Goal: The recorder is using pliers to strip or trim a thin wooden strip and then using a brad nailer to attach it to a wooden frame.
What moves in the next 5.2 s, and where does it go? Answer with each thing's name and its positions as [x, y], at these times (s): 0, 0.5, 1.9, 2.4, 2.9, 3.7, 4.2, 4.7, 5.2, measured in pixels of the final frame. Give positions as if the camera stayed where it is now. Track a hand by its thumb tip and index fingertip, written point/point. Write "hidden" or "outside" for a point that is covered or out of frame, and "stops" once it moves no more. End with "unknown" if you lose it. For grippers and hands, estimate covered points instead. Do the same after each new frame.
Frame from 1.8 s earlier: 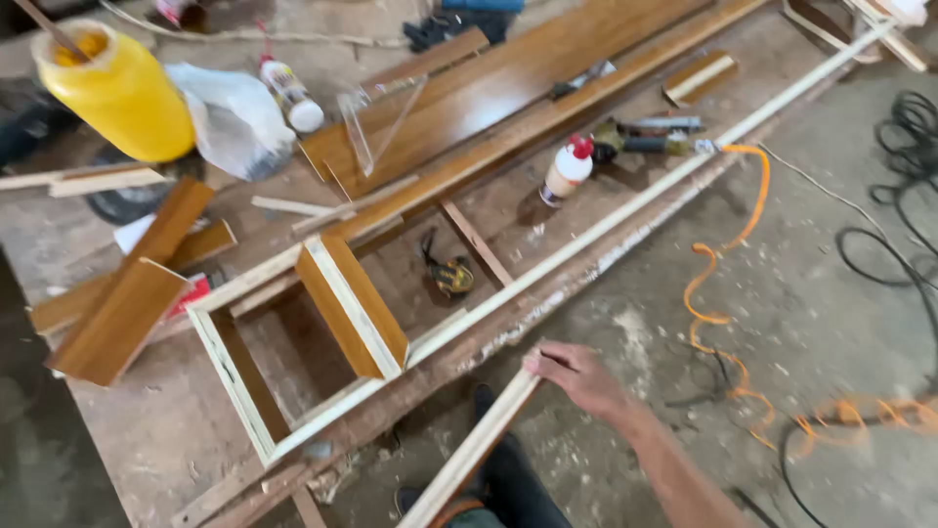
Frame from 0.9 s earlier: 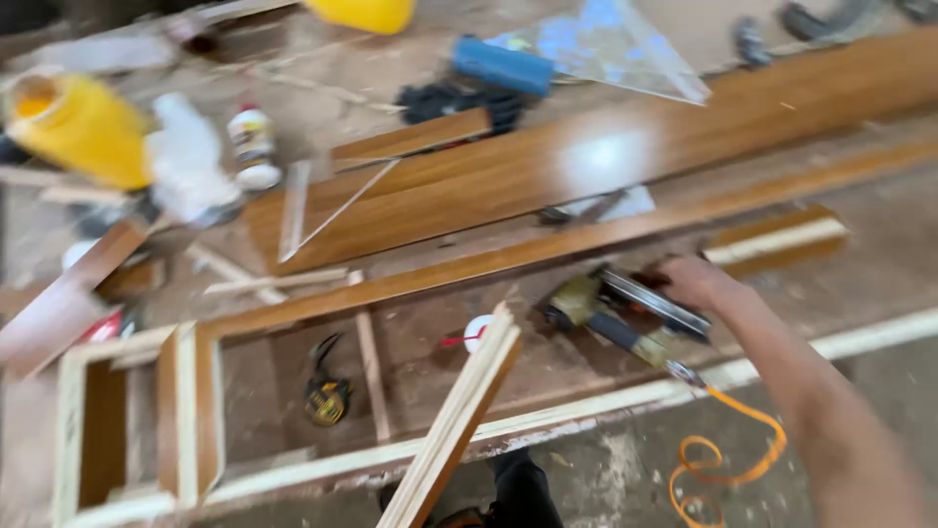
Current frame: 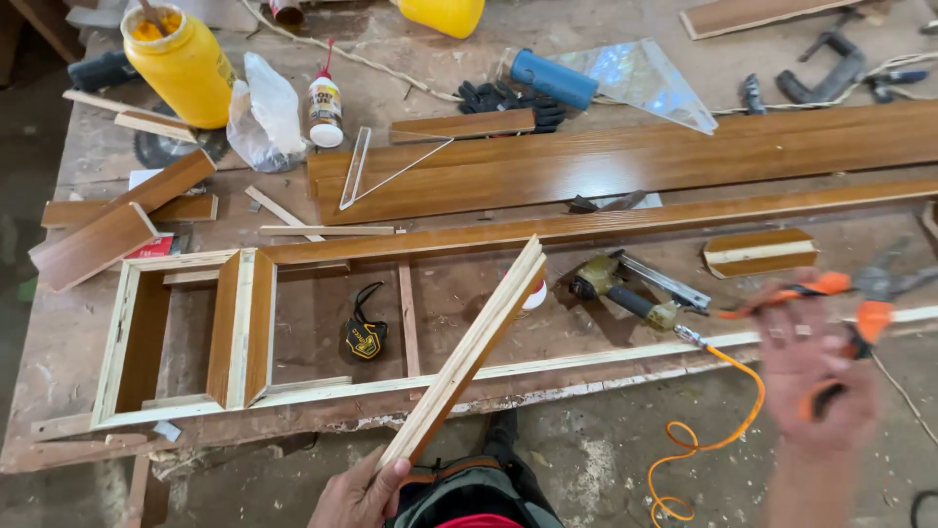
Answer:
long thin wooden strip: [463, 359] [423, 382] [421, 434] [393, 378] [445, 370] [474, 391] [470, 405] [486, 349] [481, 346]
orange-handled pliers: [847, 305] [499, 352] [517, 380] [548, 468] [488, 392] [531, 358] [541, 407] [492, 416] [482, 404]
left hand: [403, 458]/[407, 448] [357, 479]/[356, 454] outside/[370, 510] [346, 512]/[351, 485] [394, 481]/[417, 485] outside outside outside outside/[379, 513]
right hand: [827, 363]/[830, 349] [502, 404]/[514, 359] [512, 432]/[519, 422] [552, 514]/[544, 469] [462, 402]/[452, 363] [509, 337]/[505, 326] [535, 447]/[540, 405] [501, 459]/[507, 415] [483, 436]/[490, 408]

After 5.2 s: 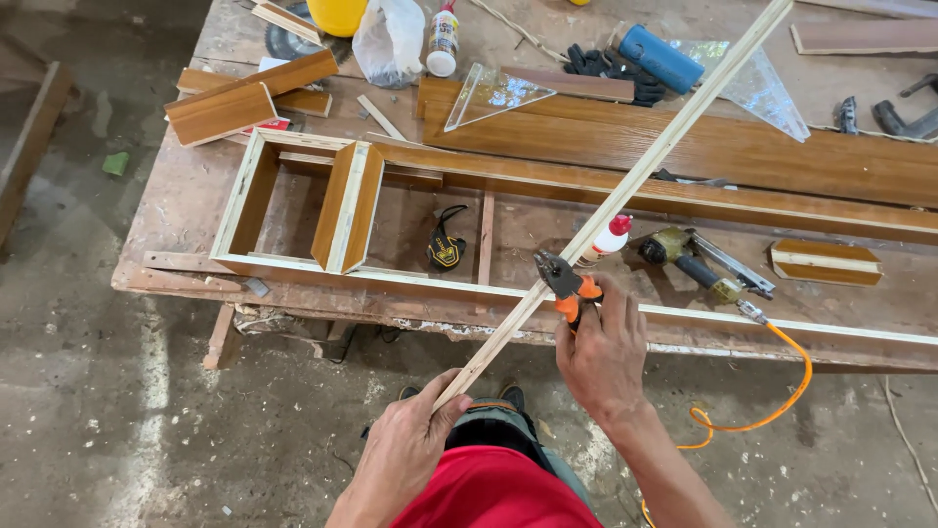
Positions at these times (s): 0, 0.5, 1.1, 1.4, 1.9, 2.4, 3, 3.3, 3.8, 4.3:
long thin wooden strip: [589, 235] [580, 228] [546, 210] [541, 216] [528, 216] [524, 223] [513, 223] [515, 220] [515, 231] [490, 225]
orange-handled pliers: [572, 293] [564, 292] [562, 279] [552, 272] [542, 273] [533, 276] [527, 272] [529, 267] [526, 285] [559, 297]
left hand: [465, 397]/[460, 369] [458, 393]/[451, 376] [447, 379]/[444, 362] [449, 386]/[448, 372] [438, 392]/[436, 377] [434, 391]/[431, 379] [438, 392]/[436, 377] [437, 392]/[430, 374] [431, 397]/[431, 385] [414, 377]/[403, 350]
right hand: [566, 322]/[579, 297] [552, 310]/[558, 299] [561, 322]/[571, 281] [553, 312]/[566, 272] [547, 308]/[555, 272] [535, 305]/[548, 270] [522, 296]/[540, 285] [526, 296]/[541, 278] [515, 307]/[527, 313] [547, 326]/[555, 319]

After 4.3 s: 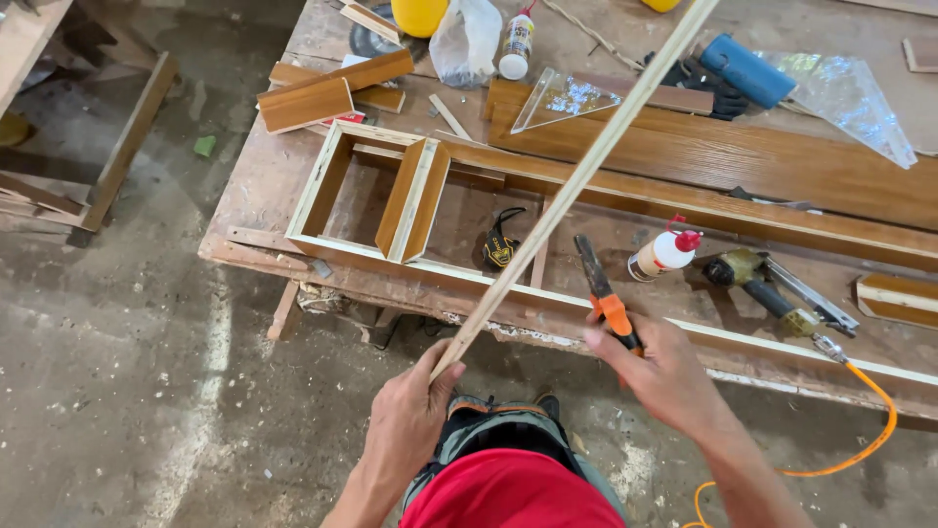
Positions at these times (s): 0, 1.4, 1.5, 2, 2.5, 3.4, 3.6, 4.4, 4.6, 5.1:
long thin wooden strip: [545, 227] [546, 229] [548, 231] [551, 241] [550, 245] [520, 304] [515, 328] [580, 275] [547, 252] [562, 254]
orange-handled pliers: [608, 305] [605, 319] [605, 318] [612, 329] [613, 332] [601, 359] [599, 378] [569, 352] [600, 343] [570, 329]
left hand: [458, 366]/[448, 340] [429, 349]/[415, 302] [429, 352]/[416, 304] [432, 353]/[417, 307] [432, 356]/[421, 306] [445, 376]/[436, 330] [443, 393]/[437, 348] [486, 398]/[475, 360] [464, 389]/[453, 358] [458, 400]/[450, 361]
right hand: [594, 333]/[602, 326] [639, 339]/[624, 364] [638, 330]/[635, 364] [639, 337]/[658, 374] [641, 346]/[611, 367] [611, 357]/[575, 376] [607, 373]/[576, 398] [555, 356]/[541, 372] [580, 348]/[565, 356] [546, 350]/[554, 313]

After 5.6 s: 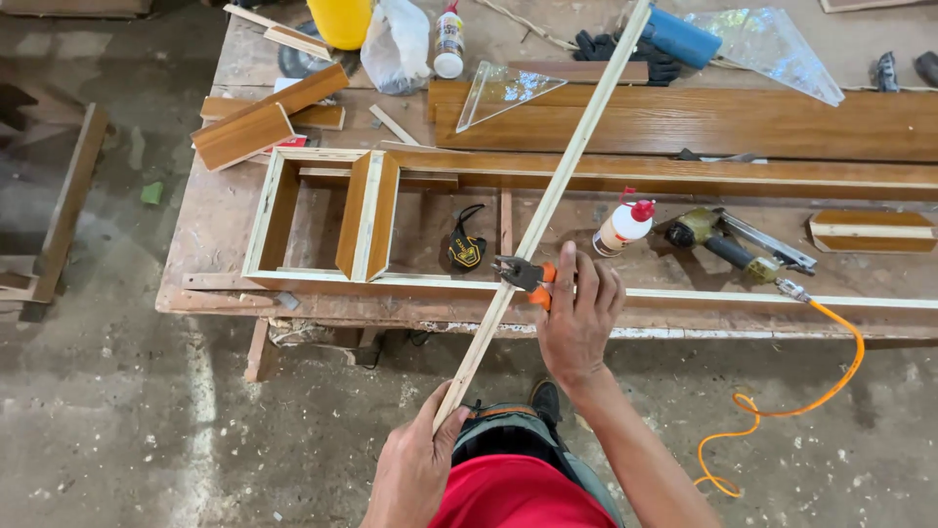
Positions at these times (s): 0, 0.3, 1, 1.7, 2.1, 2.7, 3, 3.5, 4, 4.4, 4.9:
long thin wooden strip: [533, 235] [529, 243] [519, 267] [529, 284] [528, 311] [522, 250] [525, 253] [524, 245] [508, 259] [509, 263] [490, 265]
orange-handled pliers: [541, 282] [539, 284] [531, 305] [538, 324] [557, 335] [617, 398] [591, 367] [526, 318] [512, 318] [514, 322] [520, 332]
left hand: [461, 409]/[451, 378] [464, 412]/[449, 381] [455, 425]/[444, 404] [448, 435]/[441, 407] [438, 419]/[435, 400] [447, 367]/[444, 369] [472, 350]/[468, 344] [498, 344]/[493, 323] [492, 339]/[486, 316] [490, 352]/[484, 313] [465, 353]/[455, 305]
right hand: [549, 291]/[570, 246] [556, 295]/[566, 249] [537, 325]/[545, 293] [542, 347]/[549, 311] [555, 378]/[545, 345] [613, 425]/[604, 411] [577, 389]/[588, 335] [541, 328]/[554, 282] [519, 331]/[539, 281] [520, 337]/[529, 301] [522, 355]/[528, 301]

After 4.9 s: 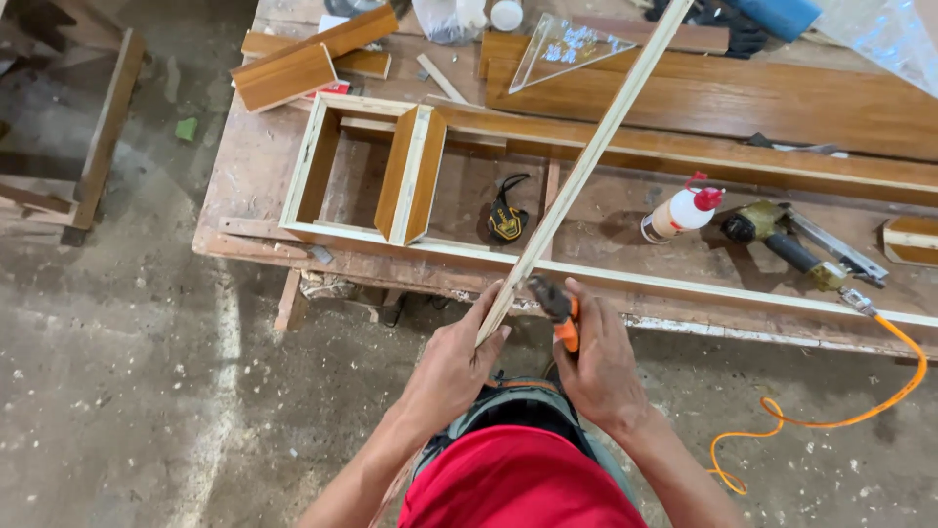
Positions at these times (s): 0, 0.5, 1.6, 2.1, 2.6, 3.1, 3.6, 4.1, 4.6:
long thin wooden strip: [539, 242] [559, 224] [546, 245] [551, 200] [508, 166] [559, 186] [569, 207] [534, 185] [477, 174]
orange-handled pliers: [563, 315] [580, 344] [566, 372] [576, 331] [574, 307] [608, 313] [606, 340] [556, 313] [557, 304]
left hand: [504, 331]/[497, 280] [492, 321]/[484, 265] [488, 342]/[476, 265] [468, 331]/[453, 268] [467, 324]/[447, 264] [472, 342]/[462, 280] [465, 345]/[464, 286] [470, 336]/[456, 275] [451, 342]/[424, 286]
right hand: [561, 339]/[575, 284] [580, 375]/[563, 365] [570, 404]/[556, 403] [565, 366]/[552, 360] [569, 328]/[545, 307] [623, 352]/[570, 338] [622, 364]/[566, 368] [546, 336]/[535, 337] [553, 318]/[537, 302]

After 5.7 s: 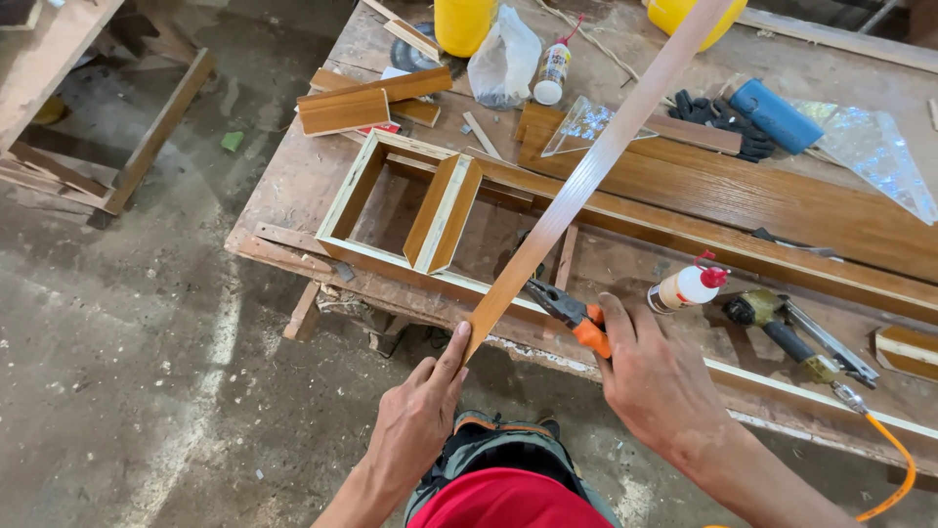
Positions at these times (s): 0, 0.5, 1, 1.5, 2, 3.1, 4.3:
long thin wooden strip: [548, 232] [563, 246] [570, 278] [568, 251] [581, 254] [564, 353] [579, 343]
orange-handled pliers: [585, 324] [593, 336] [596, 350] [611, 330] [620, 331] [610, 374] [619, 376]
left hand: [461, 376]/[459, 321] [473, 396]/[468, 335] [481, 414]/[481, 350] [496, 406]/[485, 343] [511, 406]/[505, 344] [462, 433]/[480, 385] [474, 418]/[497, 365]
right hand: [599, 352]/[608, 296] [595, 350]/[605, 335] [599, 366]/[599, 340] [632, 350]/[628, 288] [643, 340]/[650, 312] [634, 381]/[609, 347] [632, 393]/[626, 357]

